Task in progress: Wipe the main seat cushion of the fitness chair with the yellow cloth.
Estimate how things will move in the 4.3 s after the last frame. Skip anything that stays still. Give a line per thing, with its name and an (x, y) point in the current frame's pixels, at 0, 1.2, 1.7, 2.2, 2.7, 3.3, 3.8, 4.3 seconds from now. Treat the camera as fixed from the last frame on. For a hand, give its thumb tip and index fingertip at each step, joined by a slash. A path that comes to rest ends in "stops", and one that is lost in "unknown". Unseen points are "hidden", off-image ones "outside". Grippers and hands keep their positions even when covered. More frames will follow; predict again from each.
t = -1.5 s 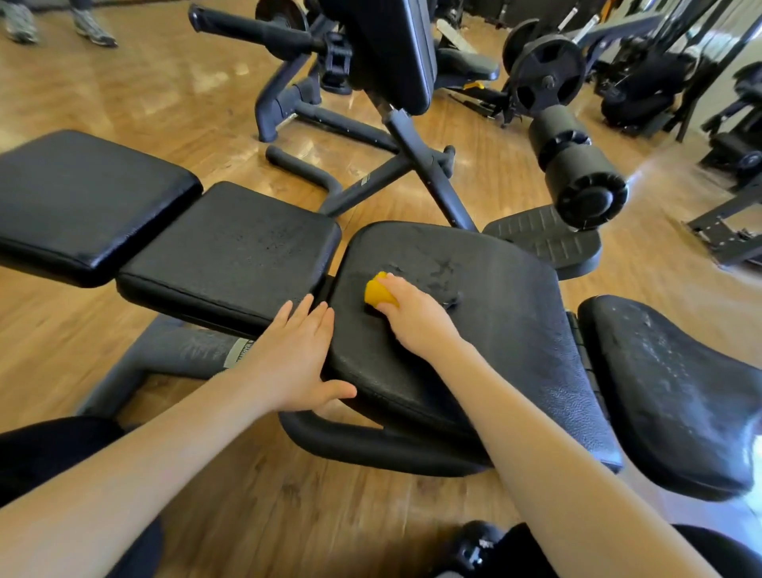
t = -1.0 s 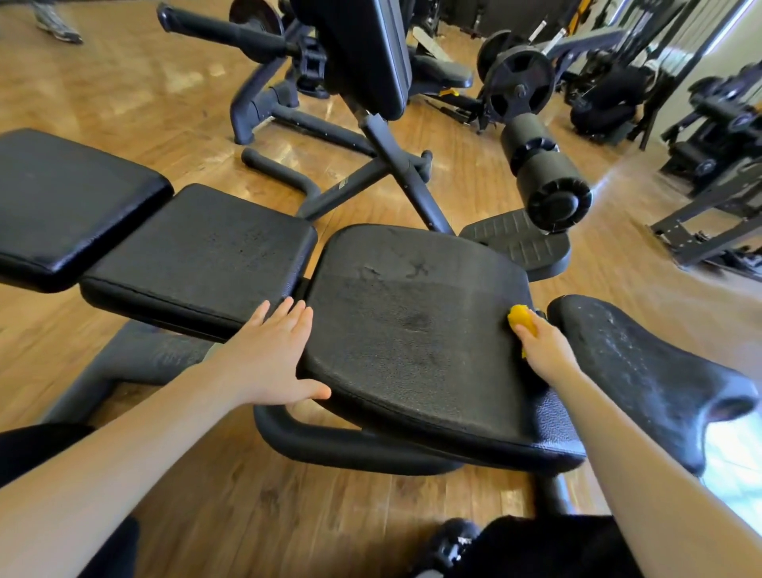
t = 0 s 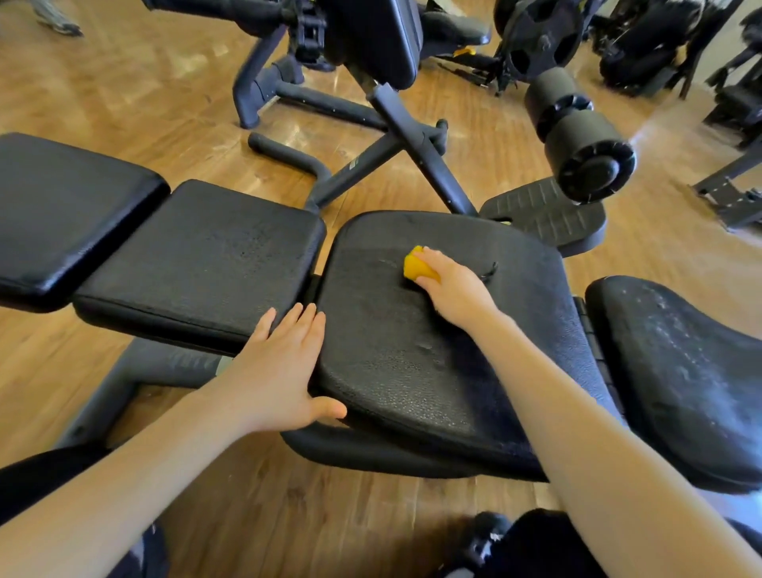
yellow cloth: (417, 265) (361, 247) (459, 271) (538, 268) (370, 236) (481, 224) (555, 301) (545, 255)
left hand: (349, 399)/(327, 303) (368, 347)/(324, 315) (368, 338)/(330, 286) (370, 336)/(334, 285) (370, 338)/(331, 301) (365, 341)/(326, 310) (366, 340)/(329, 302) (370, 338)/(334, 296)
right hand: (419, 273)/(418, 244) (361, 257)/(361, 230) (465, 280)/(463, 252) (537, 275)/(545, 258) (373, 243)/(374, 219) (478, 230)/(479, 211) (548, 312)/(550, 290) (543, 262)/(547, 245)

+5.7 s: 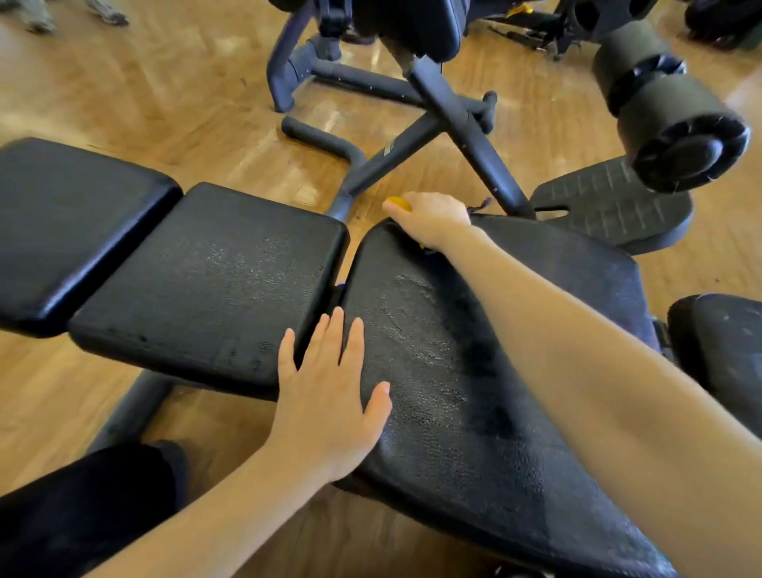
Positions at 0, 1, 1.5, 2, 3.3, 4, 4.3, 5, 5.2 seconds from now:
yellow cloth: (399, 205) (581, 220) (403, 212) (573, 223) (660, 370) (707, 495) (723, 547) (518, 530) (393, 485)
left hand: (386, 382)/(358, 305) (381, 384)/(351, 341) (379, 384)/(350, 340) (379, 384)/(349, 340) (386, 369)/(357, 315) (380, 372)/(364, 323) (375, 461)/(365, 379) (369, 528)/(364, 400) (362, 539)/(358, 404)
right hand: (386, 200)/(400, 213) (576, 211)/(576, 227) (394, 219)/(398, 210) (562, 222)/(565, 227) (652, 372)/(661, 346) (719, 495)/(694, 456) (751, 566)/(708, 506) (508, 563)/(522, 495) (371, 518)/(403, 429)

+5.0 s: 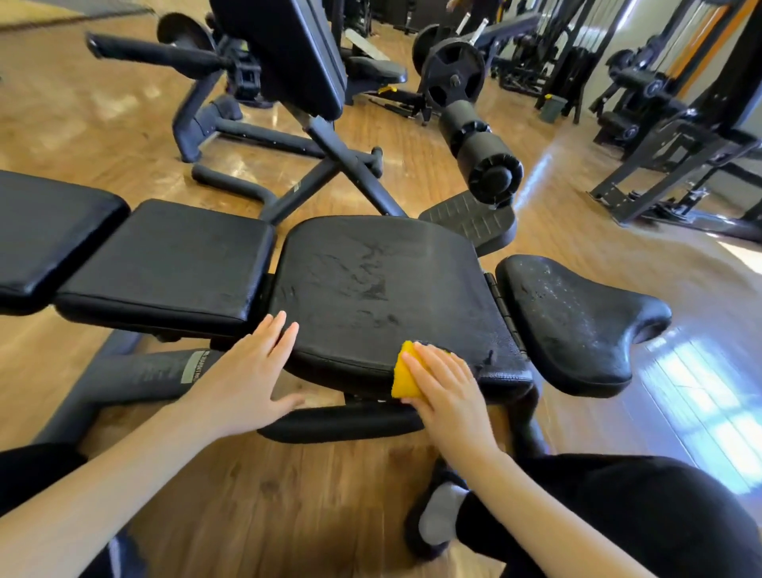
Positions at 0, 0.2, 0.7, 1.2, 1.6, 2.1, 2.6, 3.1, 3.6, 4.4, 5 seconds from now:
yellow cloth: (406, 373) (326, 357) (312, 358) (269, 341) (276, 320) (276, 294) (277, 298) (325, 228) (332, 307) (408, 262) (455, 301)
left hand: (314, 387)/(301, 310) (310, 394)/(298, 312) (265, 360)/(234, 292) (252, 373)/(216, 290) (251, 367)/(211, 287) (257, 348)/(215, 284) (261, 346)/(214, 283) (268, 340)/(214, 285) (278, 332)/(221, 284) (298, 332)/(247, 283) (377, 346)/(351, 297)
right hand: (402, 391)/(406, 355) (315, 377)/(329, 323) (323, 390)/(312, 346) (268, 354)/(251, 312) (262, 334)/(247, 313) (262, 301)/(255, 287) (269, 306)/(254, 280) (317, 233)/(321, 212) (325, 314)/(309, 283) (399, 266)/(401, 249) (447, 305)/(444, 283)

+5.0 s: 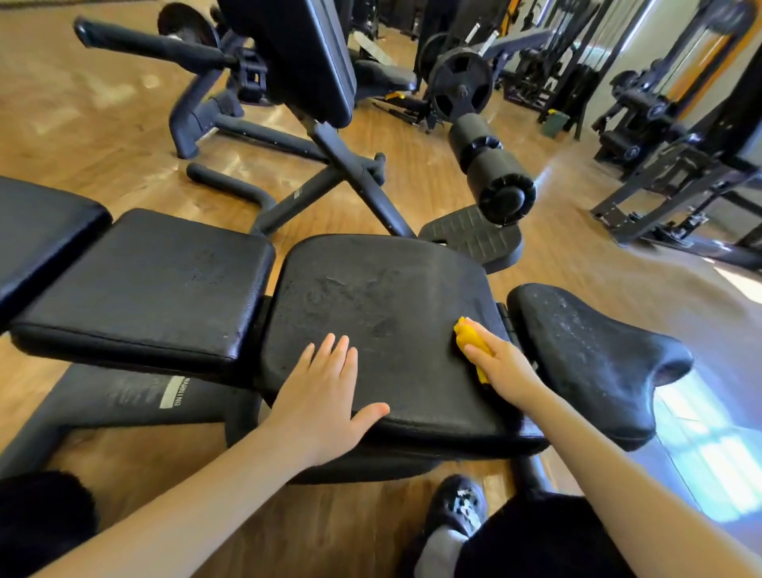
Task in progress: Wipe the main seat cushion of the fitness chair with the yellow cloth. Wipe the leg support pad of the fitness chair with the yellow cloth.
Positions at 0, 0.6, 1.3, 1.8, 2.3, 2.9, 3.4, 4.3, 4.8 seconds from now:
yellow cloth: (470, 340) (490, 384) (492, 365) (506, 373) (536, 412) (570, 405) (534, 330) (533, 343) (573, 400)
left hand: (387, 397)/(358, 335) (391, 389)/(363, 333) (463, 371)/(435, 325) (471, 374)/(447, 330) (474, 377)/(448, 333) (522, 387)/(505, 346) (521, 383)/(504, 343) (512, 379)/(501, 340) (514, 381)/(504, 343)
right hand: (462, 344)/(459, 318) (481, 388)/(478, 357) (489, 369)/(488, 336) (503, 376)/(498, 345) (532, 412)/(522, 387) (575, 422)/(565, 395) (532, 332)/(530, 311) (531, 348)/(532, 325) (568, 408)/(568, 381)

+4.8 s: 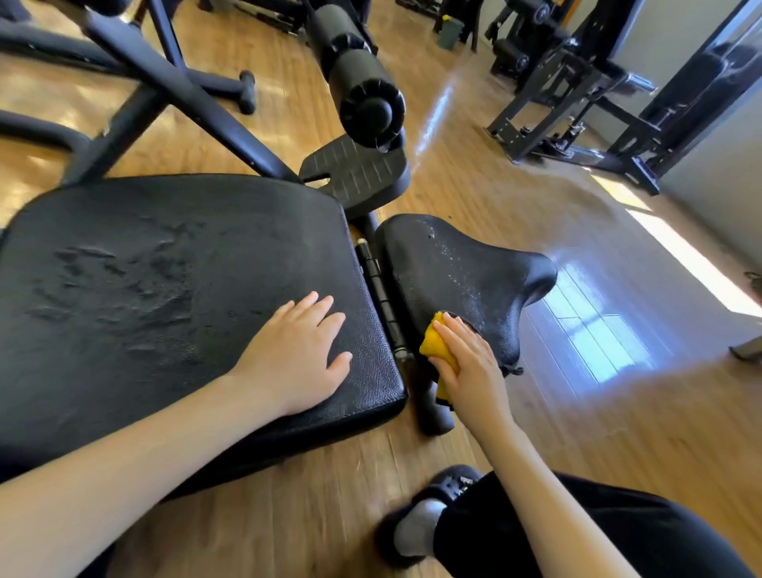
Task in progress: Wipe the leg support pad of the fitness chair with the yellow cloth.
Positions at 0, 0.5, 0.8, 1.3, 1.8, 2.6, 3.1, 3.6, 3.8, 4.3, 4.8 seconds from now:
yellow cloth: (436, 344) (417, 258) (411, 222) (426, 242) (454, 337) (436, 241) (437, 225) (456, 283) (469, 327) (476, 292) (469, 240)
left hand: (356, 344)/(348, 296) (357, 340)/(348, 294) (346, 356)/(331, 333) (346, 355)/(331, 331) (354, 348)/(347, 300) (348, 355)/(334, 324) (343, 358)/(325, 335) (341, 356)/(324, 334) (347, 355)/(328, 332) (358, 346)/(347, 305) (342, 355)/(326, 336)
right hand: (430, 355)/(432, 323) (411, 259)/(416, 236) (406, 224)/(407, 225) (417, 247)/(427, 225) (445, 342)/(447, 315) (430, 244)/(438, 224) (430, 228)/(432, 225) (450, 286)/(455, 262) (460, 325)/(462, 308) (467, 294)/(472, 277) (466, 241)/(474, 247)

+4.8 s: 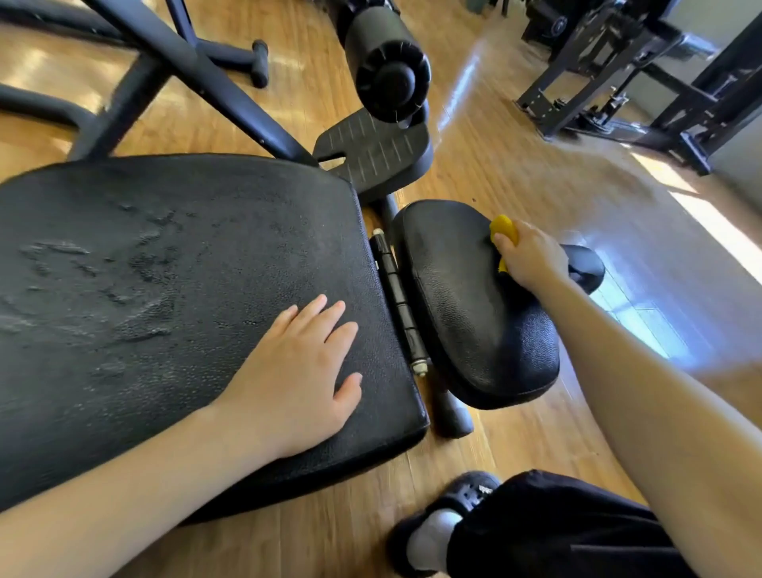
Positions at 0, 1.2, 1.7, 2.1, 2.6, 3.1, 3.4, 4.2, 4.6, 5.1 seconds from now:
yellow cloth: (504, 231) (551, 239) (517, 341) (591, 240) (561, 271) (535, 336) (551, 283) (621, 288) (582, 277) (607, 274)
left hand: (352, 376)/(334, 347) (352, 380)/(336, 348) (355, 376)/(339, 340) (351, 379)/(336, 347) (352, 379)/(335, 347) (365, 382)/(360, 316) (367, 381)/(362, 314) (525, 333)/(514, 279) (515, 316)/(496, 265) (513, 316)/(493, 268)
right hand: (500, 233)/(509, 240) (552, 243)/(552, 244) (513, 349)/(507, 319) (591, 244)/(588, 233) (558, 283)/(553, 262) (531, 345)/(518, 325) (549, 280)/(549, 263) (627, 285)/(618, 267) (574, 283)/(577, 262) (612, 269)/(618, 257)

